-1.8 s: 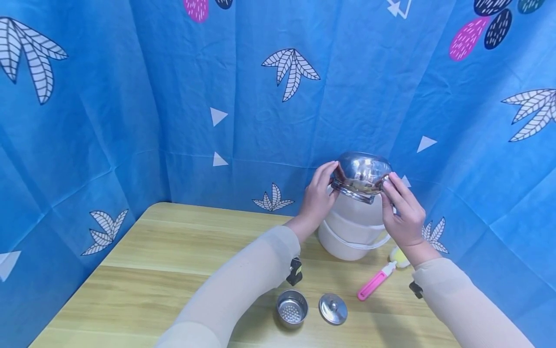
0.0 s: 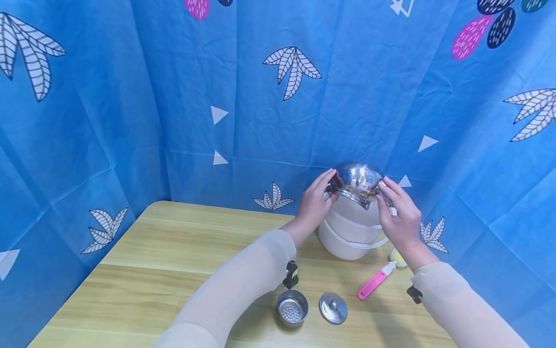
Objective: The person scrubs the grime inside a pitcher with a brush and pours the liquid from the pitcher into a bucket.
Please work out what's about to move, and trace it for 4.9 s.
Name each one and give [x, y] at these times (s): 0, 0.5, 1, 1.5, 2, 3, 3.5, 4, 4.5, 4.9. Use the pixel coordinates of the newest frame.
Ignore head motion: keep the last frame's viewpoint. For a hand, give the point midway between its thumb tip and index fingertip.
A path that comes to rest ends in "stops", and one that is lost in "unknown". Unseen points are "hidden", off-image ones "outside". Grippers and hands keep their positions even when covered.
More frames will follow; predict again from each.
stainless steel pitcher: [357, 183] [356, 186] [353, 189] [351, 190] [345, 192] [329, 201] [318, 208] [311, 213] [300, 220] [291, 225]
left hand: [334, 183] [333, 185] [332, 185] [330, 184] [326, 185] [309, 194] [298, 201] [291, 206] [280, 211] [273, 216]
right hand: [377, 191] [375, 190] [374, 188] [372, 186] [369, 188] [351, 198] [339, 206] [332, 210] [320, 217] [311, 221]

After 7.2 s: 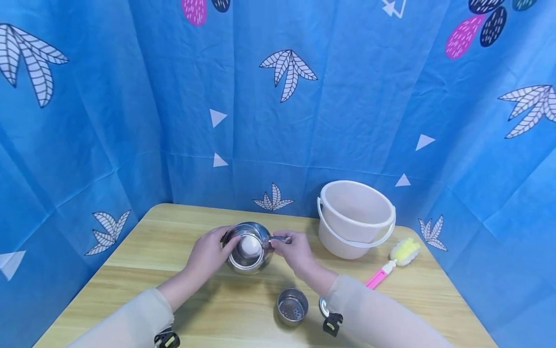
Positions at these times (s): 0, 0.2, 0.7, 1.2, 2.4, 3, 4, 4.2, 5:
stainless steel pitcher: [248, 246] [246, 249] [241, 253] [236, 255] [232, 256] [231, 261] stops
left hand: [234, 233] [232, 235] [226, 237] [225, 239] [220, 238] [217, 246] stops
right hand: [269, 239] [266, 242] [262, 245] [259, 248] [254, 250] [253, 254] [255, 253] [255, 252] [259, 250]

